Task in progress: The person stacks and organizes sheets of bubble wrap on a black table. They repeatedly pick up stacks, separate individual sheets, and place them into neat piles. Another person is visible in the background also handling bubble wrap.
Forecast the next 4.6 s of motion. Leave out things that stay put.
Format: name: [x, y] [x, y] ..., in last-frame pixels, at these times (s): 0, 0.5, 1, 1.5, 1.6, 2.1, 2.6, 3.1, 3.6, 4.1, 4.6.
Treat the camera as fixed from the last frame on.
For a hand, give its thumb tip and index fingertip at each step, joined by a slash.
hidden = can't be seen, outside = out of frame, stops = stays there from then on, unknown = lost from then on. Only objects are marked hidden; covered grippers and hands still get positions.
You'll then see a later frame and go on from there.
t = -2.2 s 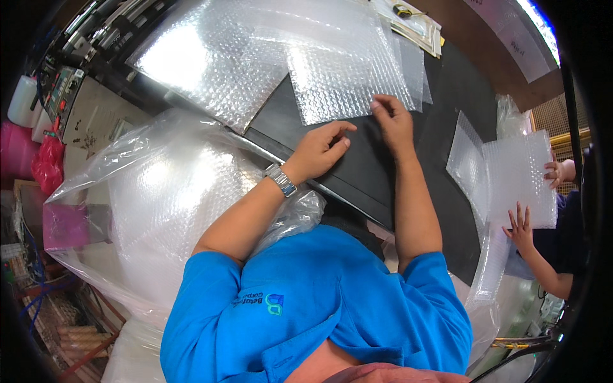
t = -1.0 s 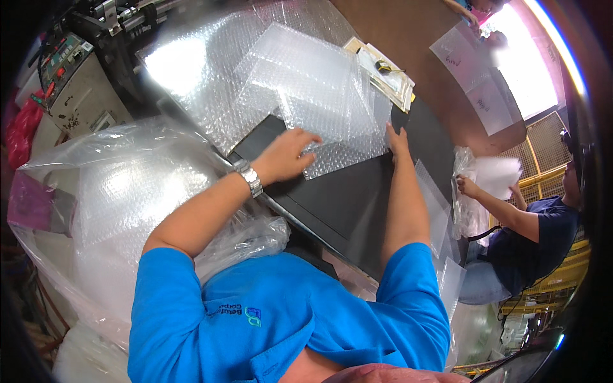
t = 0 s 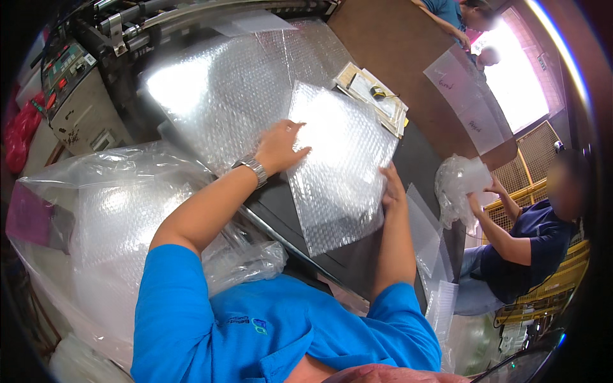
stack of bubble wrap sheets: [340, 163] [346, 191] [416, 153] [392, 172] [380, 174] [346, 191] [399, 157] [378, 173] [371, 181] [375, 179] [386, 166]
left hand: [309, 150]/[301, 123] [326, 159]/[306, 135] [367, 186]/[363, 93] [343, 169]/[332, 106] [305, 137]/[286, 101] [323, 157]/[307, 128] [304, 117]/[326, 105] [289, 139]/[317, 116] [276, 160]/[318, 140] [319, 211]/[306, 134] [325, 190]/[286, 121]
right hand: [381, 167]/[381, 155] [386, 203]/[396, 179] [416, 209]/[425, 187] [413, 221]/[425, 196] [407, 223]/[417, 201] [382, 220]/[380, 194] [402, 221]/[423, 195] [395, 229]/[408, 198] [395, 223]/[410, 200] [396, 231]/[406, 205] [407, 221]/[426, 196]

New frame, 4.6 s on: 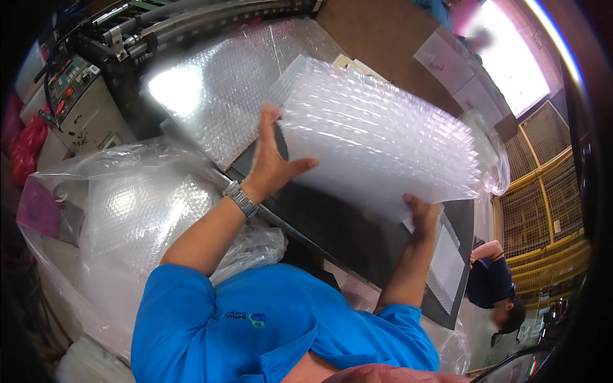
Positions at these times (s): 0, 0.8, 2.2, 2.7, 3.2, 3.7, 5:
stack of bubble wrap sheets: [374, 139] [352, 151] [247, 78] [247, 73] [264, 94] [262, 92] [232, 83]
left hand: [315, 164]/[275, 105] [318, 183]/[306, 126] [235, 129]/[201, 102] [236, 124]/[203, 96] [238, 137]/[219, 106] [238, 136]/[216, 105] [209, 108]/[215, 100]
right hand: [405, 196]/[423, 172] [396, 175]/[400, 115] [310, 200]/[308, 182] stops

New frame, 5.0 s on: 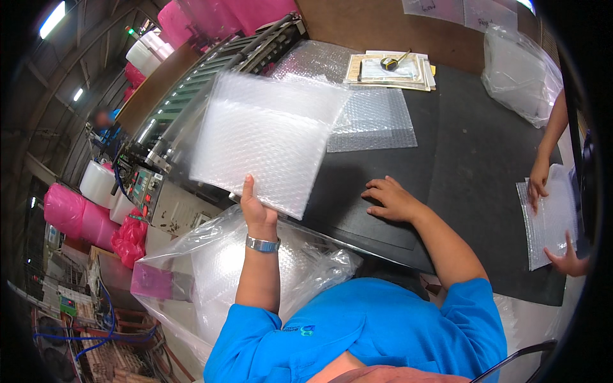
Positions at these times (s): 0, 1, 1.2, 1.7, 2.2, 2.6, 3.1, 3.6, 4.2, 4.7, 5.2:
stack of bubble wrap sheets: [266, 142] [260, 136] [265, 146] [311, 152] [373, 191] [466, 246] [484, 314] [483, 353] stops
stack of bubble wrap sheets: [375, 120] [375, 120] [375, 120] [375, 120] [375, 120] [375, 120] [375, 120] [375, 120] [375, 120] [348, 131] [367, 140]
left hand: [248, 177]/[253, 166] [242, 171]/[259, 157] [255, 175]/[260, 165] [297, 197]/[282, 180] [337, 233]/[335, 205] [372, 216]/[368, 186] [366, 217]/[366, 198] [365, 218]/[366, 200] [366, 219]/[366, 200] [363, 221]/[364, 205] [362, 220]/[362, 206]
right hand: [370, 212]/[365, 196] [370, 212]/[365, 196] [370, 212]/[365, 196] [376, 210]/[378, 160] [420, 220]/[432, 176] [524, 298]/[530, 273] [503, 341]/[505, 331] [469, 377]/[469, 377] [537, 262]/[546, 252] [384, 173]/[389, 151] [407, 171]/[426, 144]

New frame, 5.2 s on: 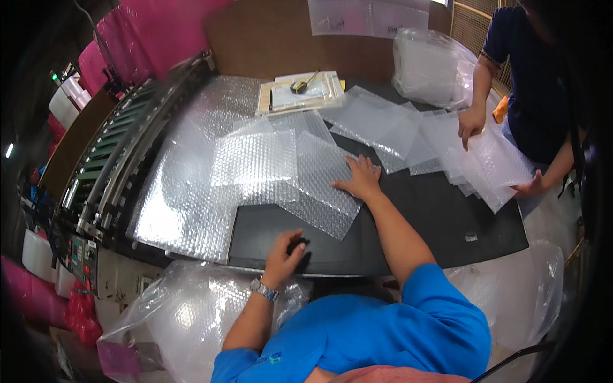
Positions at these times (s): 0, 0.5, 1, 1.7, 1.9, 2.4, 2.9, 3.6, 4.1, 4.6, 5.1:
stack of bubble wrap sheets: [292, 170] [279, 173] [260, 166] [279, 190] [283, 209] [295, 225] [317, 235] [328, 238] [330, 241] [309, 135] [311, 193]
left hand: [302, 247]/[299, 233] [231, 177]/[215, 161] [246, 166]/[231, 147] [252, 158]/[242, 144] [269, 169]/[260, 158] [268, 179]/[272, 172] [272, 200]/[277, 196] [273, 220]/[275, 196] [249, 237]/[252, 222] [203, 210]/[188, 160] [264, 210]/[256, 187]
right hand: [334, 188]/[348, 157] [321, 162]/[341, 140] [312, 129]/[329, 118] [346, 180]/[350, 164] [343, 197]/[350, 165] [335, 197]/[355, 170] [343, 210]/[371, 184] [358, 221]/[371, 201] [360, 236]/[361, 212] [359, 216]/[368, 154] [361, 225]/[371, 180]

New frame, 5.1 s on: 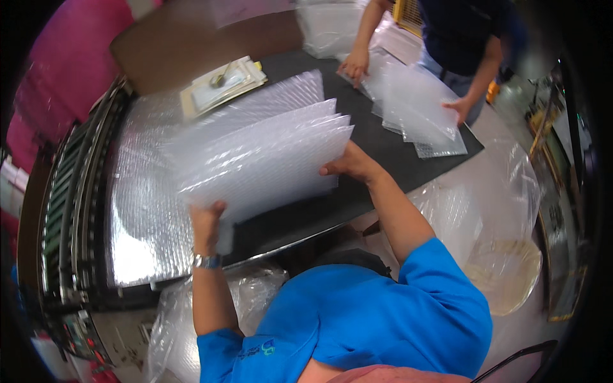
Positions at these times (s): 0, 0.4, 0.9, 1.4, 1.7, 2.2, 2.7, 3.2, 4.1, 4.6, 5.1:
stack of bubble wrap sheets: [263, 158] [258, 147] [266, 160] [265, 162] [259, 173] [268, 166] [270, 161] [269, 156] [274, 152] [279, 158] [289, 157]
left hand: [224, 200]/[208, 184] [224, 197]/[147, 188] [250, 201]/[207, 165] [254, 200]/[218, 177] [265, 204]/[222, 174] [270, 198]/[221, 168] [270, 196]/[226, 164] [261, 188]/[226, 165] [261, 188]/[234, 164] [265, 190]/[234, 162] [270, 192]/[241, 162]
right hand: [320, 174]/[312, 133] [318, 159]/[317, 120] [320, 135]/[284, 72] [320, 95]/[326, 71] [259, 143]/[247, 142] [252, 148]/[238, 137] [253, 137]/[249, 123] [362, 27]/[354, 14] [369, 32]/[345, 15] [259, 96]/[244, 105] [192, 134]/[149, 143]

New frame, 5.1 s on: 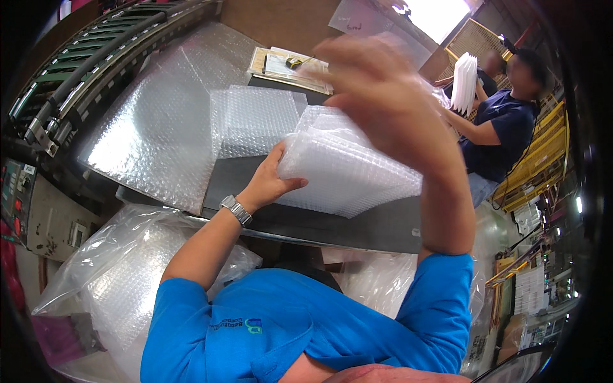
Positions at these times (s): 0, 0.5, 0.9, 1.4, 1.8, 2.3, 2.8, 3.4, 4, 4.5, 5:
stack of bubble wrap sheets: [340, 168] [347, 161] [324, 165] [305, 176] [304, 189] [316, 161] [310, 163] [313, 156] [317, 155] [312, 181] [308, 186]
left hand: [307, 183]/[295, 143] [306, 179]/[292, 139] [300, 165]/[287, 140] [274, 156]/[261, 155] [278, 180]/[266, 159] [239, 183]/[240, 155] [260, 185]/[252, 156] [270, 181]/[261, 150] [270, 163]/[259, 136] [272, 174]/[263, 157] [275, 175]/[270, 158]
right hand: [344, 98]/[313, 69] [445, 120]/[444, 107] [385, 156]/[392, 154] [365, 158]/[359, 152] [337, 170]/[356, 145] [384, 183]/[392, 139] [342, 184]/[348, 159] [359, 177]/[369, 154] [370, 166]/[372, 149] [344, 102]/[338, 117] [352, 157]/[369, 150]

